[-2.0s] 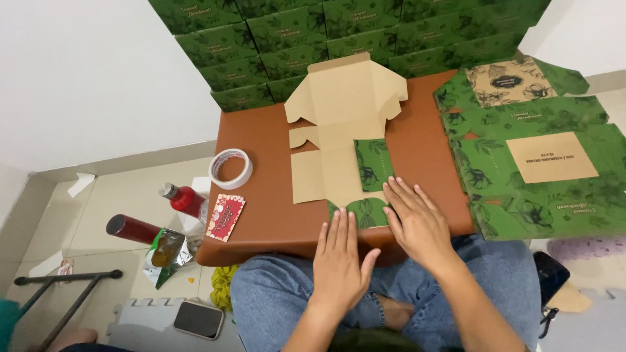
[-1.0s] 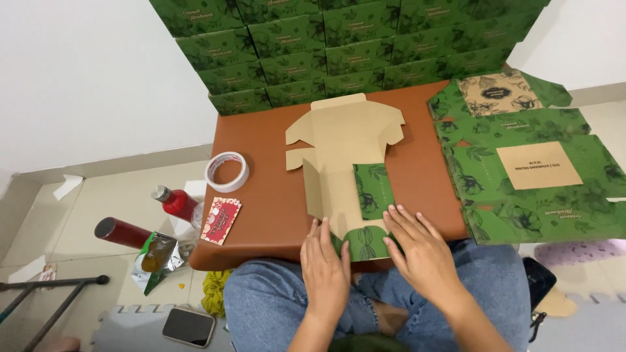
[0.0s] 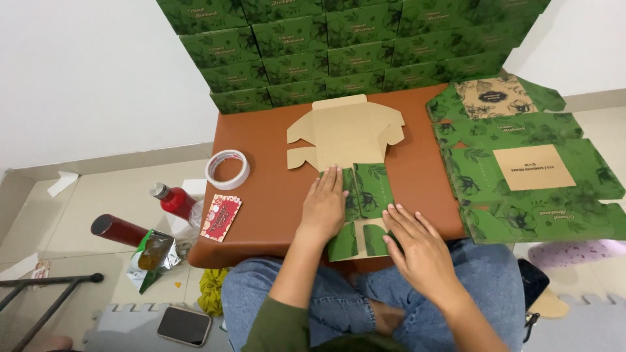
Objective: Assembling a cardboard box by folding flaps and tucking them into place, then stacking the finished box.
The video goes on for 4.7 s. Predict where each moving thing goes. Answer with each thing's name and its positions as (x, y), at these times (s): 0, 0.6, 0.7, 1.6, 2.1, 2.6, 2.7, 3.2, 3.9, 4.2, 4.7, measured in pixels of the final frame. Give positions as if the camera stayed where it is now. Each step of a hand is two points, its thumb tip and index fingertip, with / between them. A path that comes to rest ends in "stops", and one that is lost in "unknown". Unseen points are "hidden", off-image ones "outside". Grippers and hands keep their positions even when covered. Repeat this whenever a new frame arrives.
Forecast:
green and kraft cardboard box: (348, 171) (350, 172) (352, 169) (356, 169) (359, 171) (358, 171) (357, 171) (359, 175) (359, 178) (359, 173) (356, 180)
left hand: (345, 193)/(336, 170) (351, 231)/(334, 204) (352, 226)/(334, 199) (342, 179)/(330, 155) (338, 154)/(334, 140) (332, 154)/(333, 155) (332, 153)/(329, 153) (332, 156)/(314, 131) (329, 160)/(333, 142) (324, 146)/(327, 127) (321, 132)/(324, 116)
right hand: (386, 240)/(387, 214) (386, 240)/(387, 214) (386, 239)/(387, 213) (385, 240)/(386, 214) (394, 220)/(388, 202) (388, 168)/(379, 155) (385, 164)/(374, 150) (376, 149)/(368, 140) (375, 131)/(365, 117) (368, 121)/(361, 111) (361, 124)/(359, 105)

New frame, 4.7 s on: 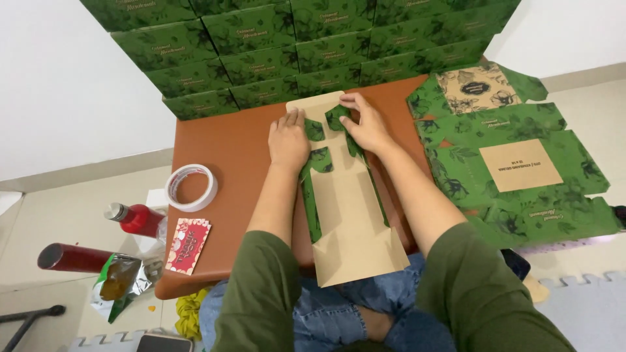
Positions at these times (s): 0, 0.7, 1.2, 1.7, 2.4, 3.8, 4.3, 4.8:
green and kraft cardboard box: (340, 181) (346, 190) (351, 203) (329, 198) (324, 196) (323, 206) (340, 210) (340, 213)
left hand: (299, 129)/(301, 111) (266, 161)/(261, 163) (281, 195)/(292, 154) (320, 228)/(322, 231) (326, 220)/(329, 227) (386, 286)/(376, 266) (305, 295)/(297, 261) (308, 300)/(303, 296)
right hand: (343, 120)/(340, 99) (462, 228)/(441, 195) (390, 301)/(386, 288) (371, 271)/(369, 266) (373, 263)/(369, 260) (427, 237)/(414, 212) (383, 308)/(378, 294) (342, 272)/(337, 257)

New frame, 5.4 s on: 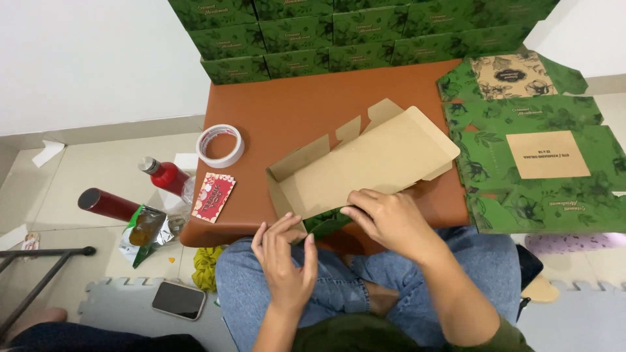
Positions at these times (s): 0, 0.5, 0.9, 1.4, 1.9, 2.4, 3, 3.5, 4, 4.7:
green and kraft cardboard box: (360, 168) (361, 169) (363, 170) (371, 171) (374, 172) (371, 164) (364, 162) (352, 150) (356, 146) (348, 149)
left hand: (311, 238)/(304, 237) (309, 238)/(298, 240) (312, 232)/(305, 234) (323, 225)/(319, 215) (327, 227)/(322, 224) (328, 230)/(328, 224) (337, 234)/(328, 217) (324, 243)/(327, 213) (318, 186)/(327, 176) (327, 186)/(330, 189)
right hand: (349, 209)/(357, 207) (354, 213)/(355, 207) (354, 211)/(355, 207) (387, 215)/(378, 182) (409, 211)/(399, 208) (375, 211)/(364, 204) (349, 221)/(346, 220) (397, 204)/(383, 179) (359, 216)/(353, 198) (359, 217)/(342, 202)

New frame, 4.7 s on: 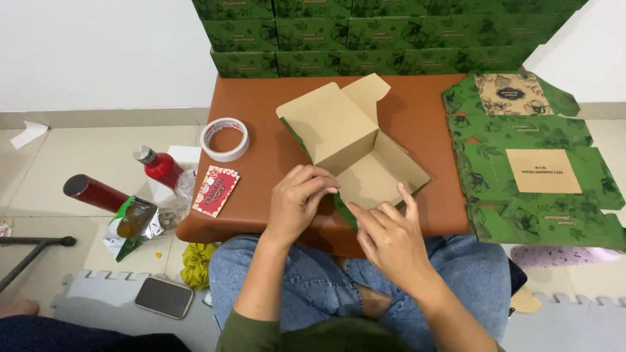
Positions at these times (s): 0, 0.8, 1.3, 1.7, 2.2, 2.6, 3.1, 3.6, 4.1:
green and kraft cardboard box: (354, 152) (348, 146) (359, 156) (364, 155) (369, 158) (369, 158) (369, 158) (371, 156) (375, 178)
red patterned card: (215, 191) (215, 191) (215, 188) (213, 188) (349, 203) (358, 193) (368, 181) stops
left hand: (335, 186)/(338, 190) (334, 194)/(341, 189) (225, 203)/(213, 195) (206, 209)/(205, 199) (333, 213)/(339, 206) (351, 171)/(356, 181) (345, 164)/(351, 164) (337, 143)/(314, 100) (317, 175)/(309, 135)
right hand: (365, 219)/(349, 203) (347, 221)/(347, 197) (380, 227)/(370, 211) (363, 230)/(351, 216) (378, 216)/(375, 207) (373, 176)/(379, 182) (404, 132)/(406, 130) (431, 136)/(448, 95) (436, 165)/(434, 131)

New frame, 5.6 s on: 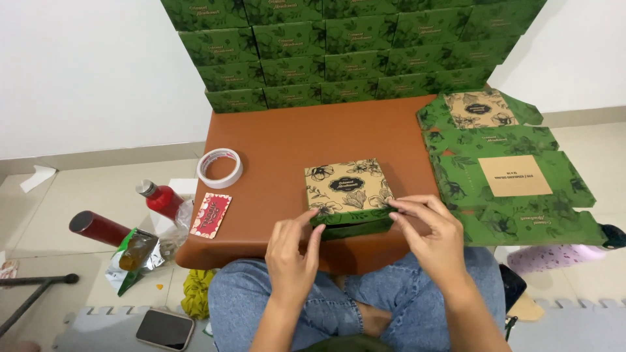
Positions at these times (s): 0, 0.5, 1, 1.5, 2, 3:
green and kraft cardboard box: (348, 196) (347, 198) (349, 196) (346, 190) outside outside
left hand: (321, 228)/(314, 210) (316, 229)/(316, 223) (317, 239)/(319, 222) (311, 234)/(306, 216) (251, 39)/(243, 16) outside
right hand: (396, 219)/(392, 201) (395, 223)/(390, 212) (394, 236)/(389, 214) (375, 239)/(384, 212) (344, 47)/(343, 2) (298, 2)/outside

